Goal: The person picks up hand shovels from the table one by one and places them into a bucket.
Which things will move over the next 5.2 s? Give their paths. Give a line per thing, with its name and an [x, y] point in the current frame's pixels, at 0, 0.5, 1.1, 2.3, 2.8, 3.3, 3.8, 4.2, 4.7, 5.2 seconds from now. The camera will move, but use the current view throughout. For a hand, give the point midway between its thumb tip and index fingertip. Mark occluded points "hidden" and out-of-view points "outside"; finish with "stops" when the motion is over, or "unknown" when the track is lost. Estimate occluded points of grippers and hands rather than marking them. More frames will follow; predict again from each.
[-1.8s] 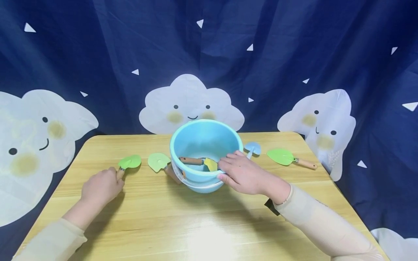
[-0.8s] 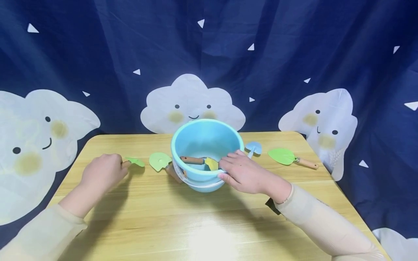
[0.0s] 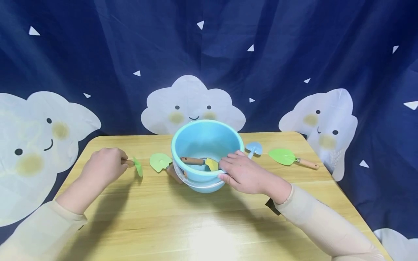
bright green hand shovel with wooden handle: [135, 164] [136, 166] [139, 167] [148, 135] [153, 124] [163, 123] [178, 133] [191, 142] [197, 149] [202, 152]
left hand: [128, 166] [128, 160] [131, 158] [134, 130] [136, 120] [146, 119] [162, 129] [178, 139] [186, 145] [191, 148]

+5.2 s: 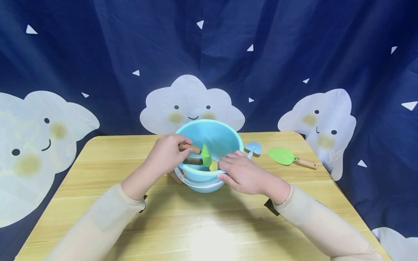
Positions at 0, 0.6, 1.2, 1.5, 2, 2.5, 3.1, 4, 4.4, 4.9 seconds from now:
bright green hand shovel with wooden handle: [201, 152] [205, 153] [208, 156] [209, 157] [211, 161] [211, 163] [210, 165] stops
left hand: [191, 148] [196, 151] [200, 155] [202, 160] [204, 163] [205, 165] [204, 167] [202, 169] [203, 168] [203, 163]

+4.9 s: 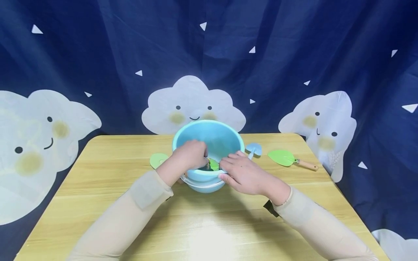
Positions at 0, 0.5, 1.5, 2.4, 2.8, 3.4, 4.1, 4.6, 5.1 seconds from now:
pale green hand shovel with wooden handle: [159, 160] [159, 160] [159, 160] [159, 160] [159, 160] [159, 160] [169, 163] stops
left hand: [204, 163] [209, 146] [181, 134] [161, 148] [163, 157] [166, 171] [174, 176] [174, 177] [169, 174]

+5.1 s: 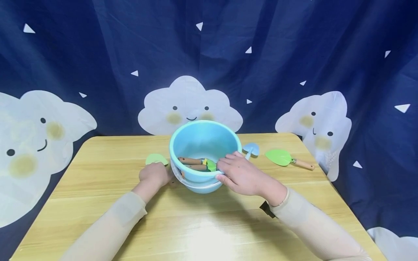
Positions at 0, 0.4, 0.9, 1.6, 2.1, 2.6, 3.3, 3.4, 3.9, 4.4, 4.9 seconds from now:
pale green hand shovel with wooden handle: [161, 165] [157, 166] [155, 168] [153, 170] [150, 171] stops
left hand: [166, 175] [159, 181] [157, 189] [147, 186] [140, 184] [138, 180] [136, 177] [136, 176] [136, 173] stops

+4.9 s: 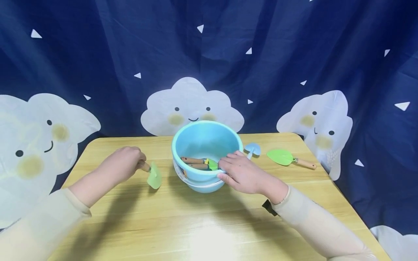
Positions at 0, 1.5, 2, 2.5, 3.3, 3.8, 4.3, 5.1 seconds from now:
pale green hand shovel with wooden handle: [150, 170] [147, 125] [153, 118] [161, 125] [181, 137] [189, 144] [197, 148] [202, 152]
left hand: [140, 171] [130, 123] [136, 117] [146, 123] [169, 135] [179, 142] [188, 146] [193, 150]

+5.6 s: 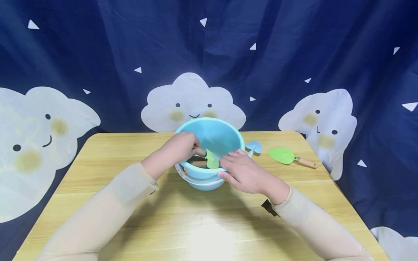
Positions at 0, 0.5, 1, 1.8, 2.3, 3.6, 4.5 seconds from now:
left hand: [197, 155] [198, 155] [201, 155] [202, 153] [201, 154] [202, 154] [206, 141]

